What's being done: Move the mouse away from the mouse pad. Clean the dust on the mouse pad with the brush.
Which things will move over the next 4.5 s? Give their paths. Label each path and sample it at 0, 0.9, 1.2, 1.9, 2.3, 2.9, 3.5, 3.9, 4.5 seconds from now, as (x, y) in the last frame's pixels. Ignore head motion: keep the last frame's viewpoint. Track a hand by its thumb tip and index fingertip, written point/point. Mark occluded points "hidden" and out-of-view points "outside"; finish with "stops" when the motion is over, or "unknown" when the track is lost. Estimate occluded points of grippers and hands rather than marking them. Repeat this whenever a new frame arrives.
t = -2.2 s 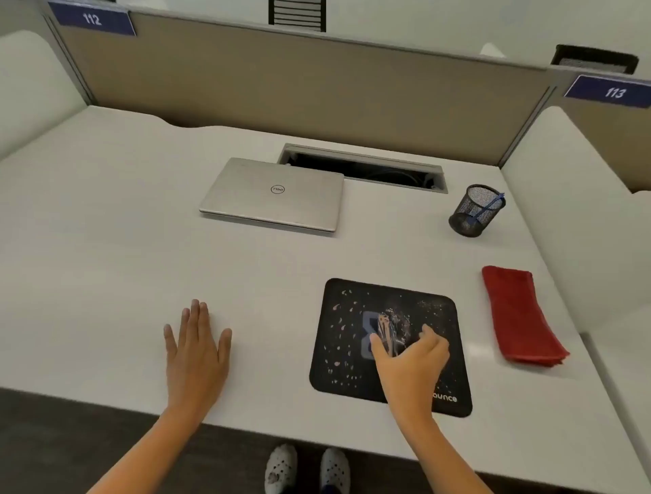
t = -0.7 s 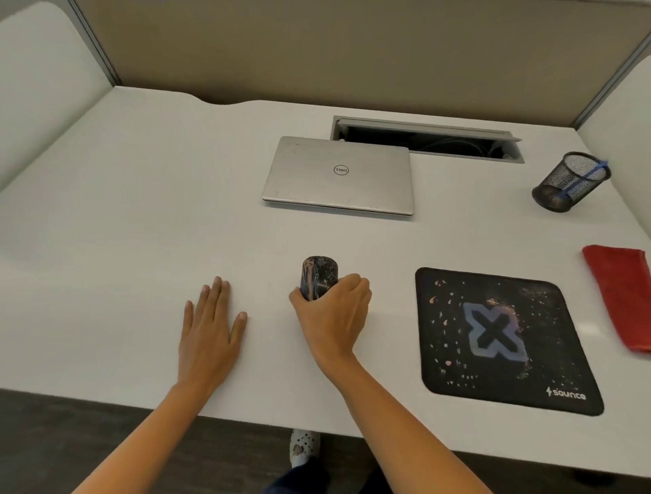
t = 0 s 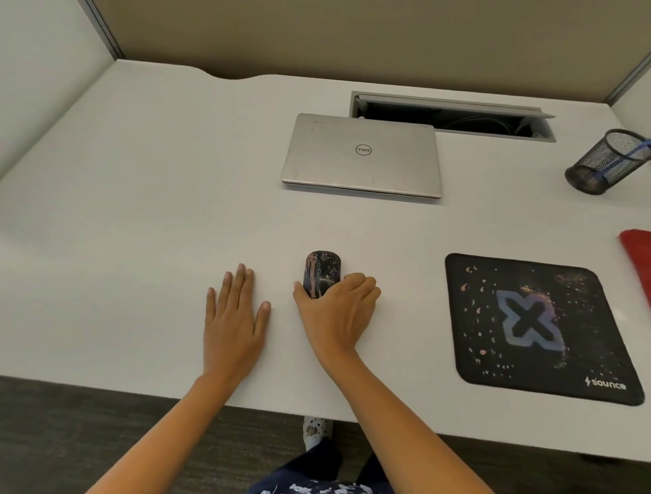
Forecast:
black mouse pad with X logo: (537, 325) (537, 325) (539, 324) (533, 305) stops
small blue brush: (622, 159) (622, 159) (622, 159) (622, 159) (622, 159) (620, 159) outside (622, 214) (555, 248)
left hand: (261, 303)/(246, 269) (496, 386)/(453, 302) (507, 380)/(465, 302) (499, 355)/(464, 297) (460, 267)/(432, 237) (446, 254)/(422, 228) (443, 254)/(421, 228) (451, 258)/(432, 232) (454, 260)/(447, 233)
right hand: (296, 282)/(343, 286) (584, 390)/(648, 348) (605, 398)/(647, 345) (609, 368)/(639, 318) outside (637, 150)/(634, 143) outside (639, 218)/(633, 211) (573, 236)/(564, 237)

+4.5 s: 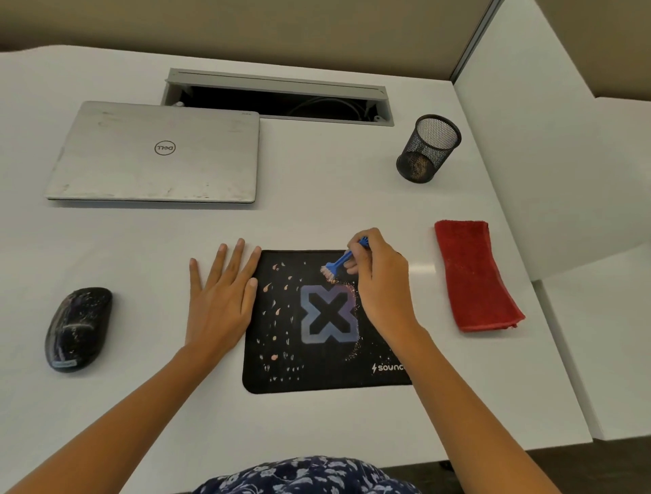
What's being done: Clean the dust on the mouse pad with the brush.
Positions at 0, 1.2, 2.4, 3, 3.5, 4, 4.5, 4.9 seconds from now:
small blue brush: (345, 258) (349, 254) (402, 270) (372, 297) (412, 298) (430, 304) (399, 328) (439, 336)
right hand: (353, 246)/(351, 246) (366, 245)/(365, 237) (403, 270)/(401, 255) (395, 285)/(392, 270) (423, 291)/(422, 276) (425, 304)/(423, 284) (407, 330)/(405, 306) (441, 340)/(448, 314)

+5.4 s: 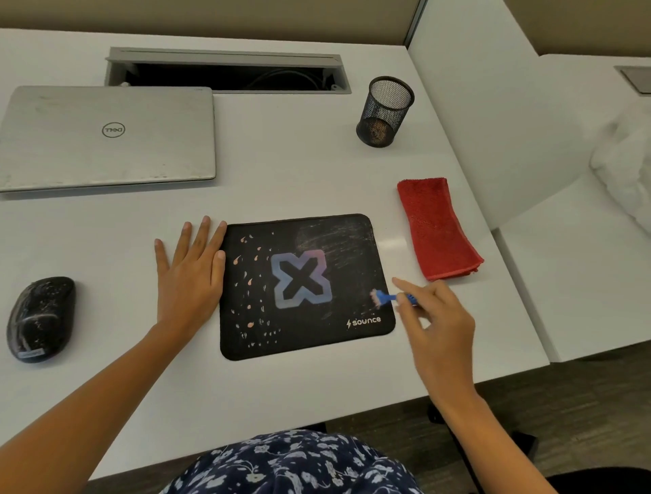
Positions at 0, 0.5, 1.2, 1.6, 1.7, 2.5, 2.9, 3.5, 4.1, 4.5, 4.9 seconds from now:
small blue brush: (394, 297) (367, 322) (402, 309) (389, 319) (407, 309) (374, 301) (367, 289) (396, 221) (387, 230) (389, 264) (377, 210)
right hand: (392, 304)/(390, 280) (373, 325)/(370, 298) (405, 311)/(410, 286) (405, 313)/(406, 290) (416, 309)/(418, 286) (379, 297)/(378, 286) (374, 280)/(371, 273) (406, 211)/(404, 213) (395, 220)/(387, 220) (394, 257)/(385, 263) (382, 205)/(376, 200)

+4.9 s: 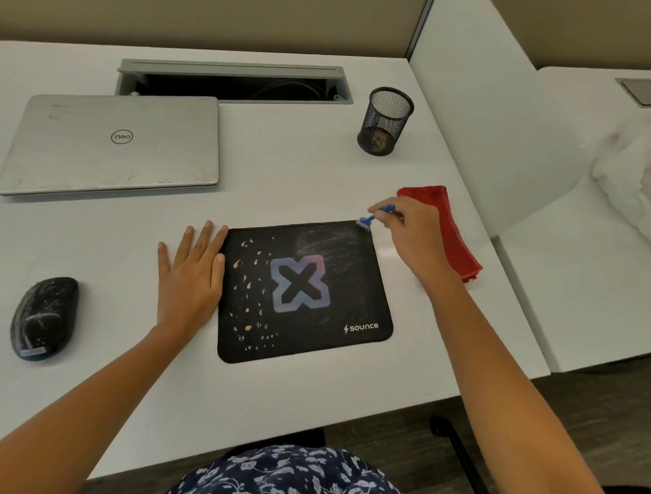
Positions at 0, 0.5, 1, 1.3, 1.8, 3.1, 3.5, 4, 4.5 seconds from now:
small blue brush: (375, 216) (381, 303) (357, 283) (373, 270) (383, 276) (328, 238) (348, 202) (317, 217) (317, 219)
right hand: (380, 211)/(374, 207) (380, 283)/(372, 286) (360, 277)/(355, 281) (379, 255)/(375, 257) (392, 262)/(389, 267) (336, 223)/(336, 223) (346, 197)/(347, 195) (321, 206)/(321, 206) (321, 208)/(322, 208)

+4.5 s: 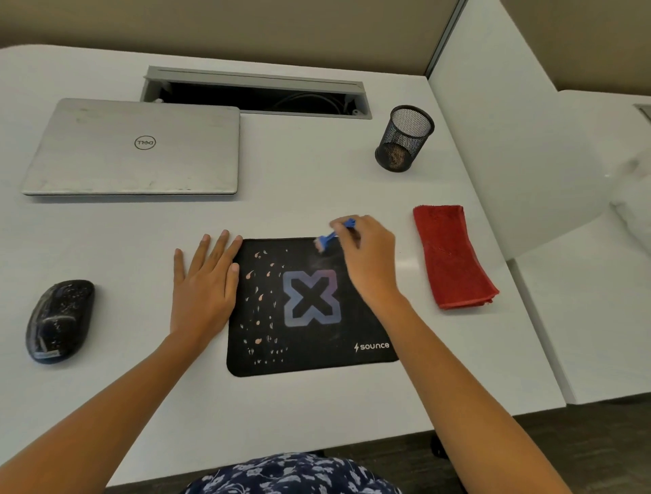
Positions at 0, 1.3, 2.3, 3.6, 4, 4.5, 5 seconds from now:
small blue brush: (335, 234) (409, 332) (403, 350) (432, 328) (428, 325) (405, 279) (352, 264)
right hand: (340, 224)/(340, 224) (414, 317)/(408, 327) (406, 342)/(402, 339) (432, 325)/(434, 321) (428, 320)/(431, 316) (411, 273)/(411, 270) (359, 258)/(357, 255)

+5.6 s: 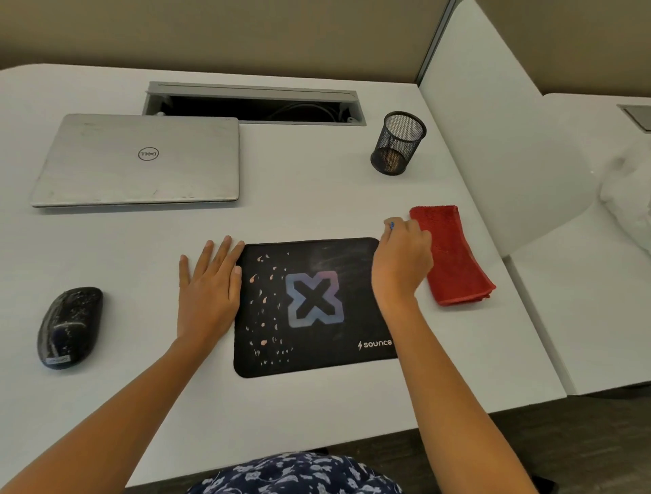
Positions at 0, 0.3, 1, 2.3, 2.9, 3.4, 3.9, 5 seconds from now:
small blue brush: (391, 227) (354, 236) (368, 224) (330, 270) (390, 281) (367, 258) (328, 232) (390, 234)
right hand: (386, 225)/(388, 222) (363, 222)/(363, 223) (365, 222)/(361, 221) (330, 263)/(329, 263) (394, 275)/(394, 278) (361, 251)/(361, 249) (330, 224)/(329, 221) (402, 223)/(402, 217)

